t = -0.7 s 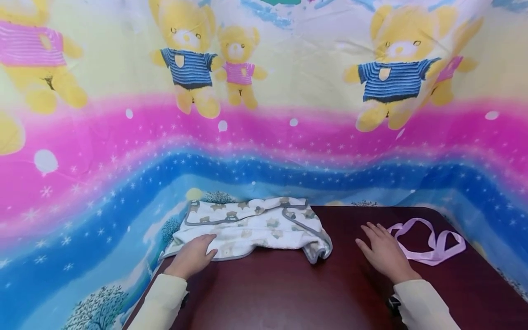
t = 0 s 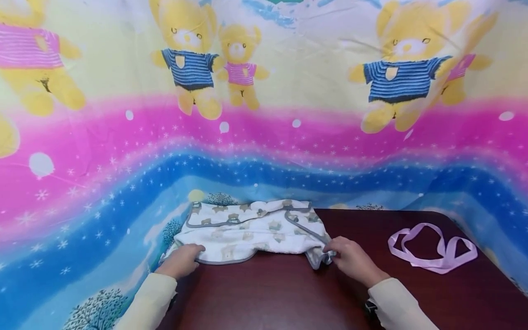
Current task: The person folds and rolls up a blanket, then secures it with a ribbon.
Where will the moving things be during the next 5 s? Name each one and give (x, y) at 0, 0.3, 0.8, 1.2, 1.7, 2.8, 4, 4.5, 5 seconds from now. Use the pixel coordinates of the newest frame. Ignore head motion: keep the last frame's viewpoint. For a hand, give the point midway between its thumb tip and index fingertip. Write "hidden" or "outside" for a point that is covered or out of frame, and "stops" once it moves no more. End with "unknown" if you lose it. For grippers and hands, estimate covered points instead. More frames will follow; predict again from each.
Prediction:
white bear-print blanket with grey trim: (250, 232) (250, 231) (252, 234) (256, 238) (256, 239) (261, 242) (278, 272) (289, 261) (278, 179)
left hand: (203, 258) (198, 256) (195, 258) (194, 252) (193, 258) (179, 251) (151, 295) (173, 240) (147, 136)
right hand: (330, 256) (318, 262) (325, 264) (331, 272) (335, 260) (364, 253) (456, 329) (410, 248) (417, 128)

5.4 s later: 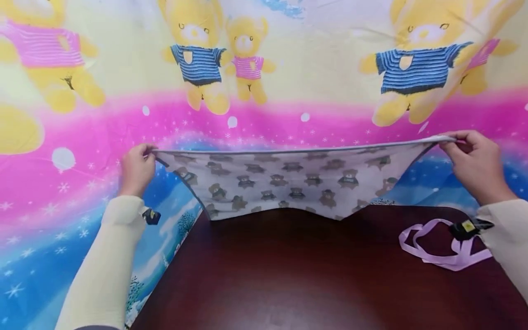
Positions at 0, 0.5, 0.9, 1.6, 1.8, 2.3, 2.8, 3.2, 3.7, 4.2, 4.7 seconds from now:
white bear-print blanket with grey trim: (289, 182) (297, 228) (296, 266) (292, 269) (290, 265) (289, 263) (290, 258) stops
left hand: (155, 148) (143, 201) (129, 237) (167, 222) (177, 219) (190, 216) (195, 213) (198, 218) (199, 216) (202, 219) (209, 214)
right hand: (446, 138) (474, 222) unknown

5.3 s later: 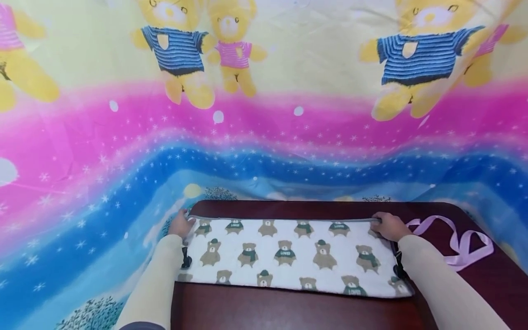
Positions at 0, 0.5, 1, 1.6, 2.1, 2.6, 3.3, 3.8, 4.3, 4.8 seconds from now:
left hand: (193, 215) (184, 244) (175, 257) (170, 265) (171, 263) (175, 254) (173, 264) (174, 261) (175, 254) (174, 250)
right hand: (376, 224) (388, 230) (398, 265) (416, 305) (412, 299) (416, 302) (376, 238) (377, 251) (381, 260) (388, 261)

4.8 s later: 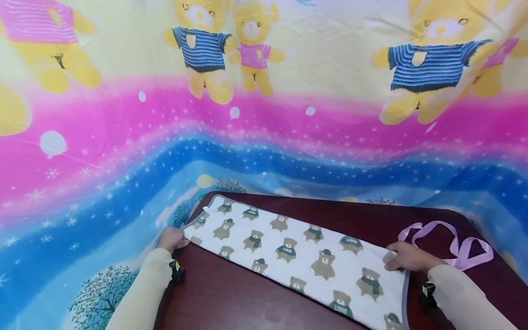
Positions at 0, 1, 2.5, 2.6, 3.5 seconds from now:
white bear-print blanket with grey trim: (287, 252) (289, 254) (292, 258) (292, 258) (293, 263)
left hand: (185, 234) (188, 230) (194, 227) (194, 227) (256, 246)
right hand: (387, 260) (395, 251) (416, 289) stops

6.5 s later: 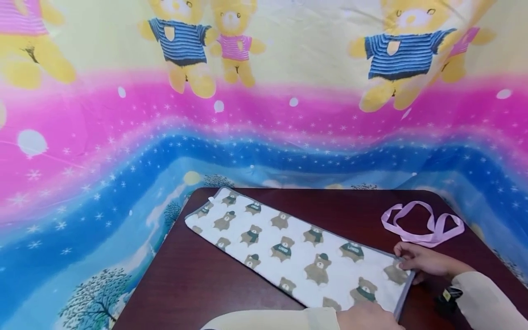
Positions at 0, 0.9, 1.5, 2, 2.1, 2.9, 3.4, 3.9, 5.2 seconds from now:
white bear-print blanket with grey trim: (285, 251) (285, 251) (296, 257) (309, 264) (310, 265) (299, 254) (294, 257) (298, 256) (269, 230)
right hand: (401, 263) (405, 267) (416, 254) (422, 246) (422, 244) (387, 215) (359, 198) (337, 185) (279, 166)

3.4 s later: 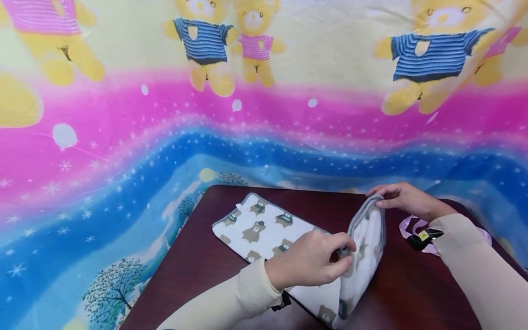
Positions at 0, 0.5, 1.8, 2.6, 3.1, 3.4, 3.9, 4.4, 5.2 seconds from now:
white bear-print blanket with grey trim: (309, 260) (312, 260) (283, 231) (271, 233) (264, 239) (263, 238) (271, 241) (272, 241) (276, 244)
left hand: (355, 255) (331, 236) (257, 197) (231, 203) (222, 211) (219, 216) (218, 224) (222, 223) (227, 222)
right hand: (378, 204) (355, 189) (295, 167) (270, 183) (260, 191) (260, 192) (305, 210) (320, 230) (328, 245)

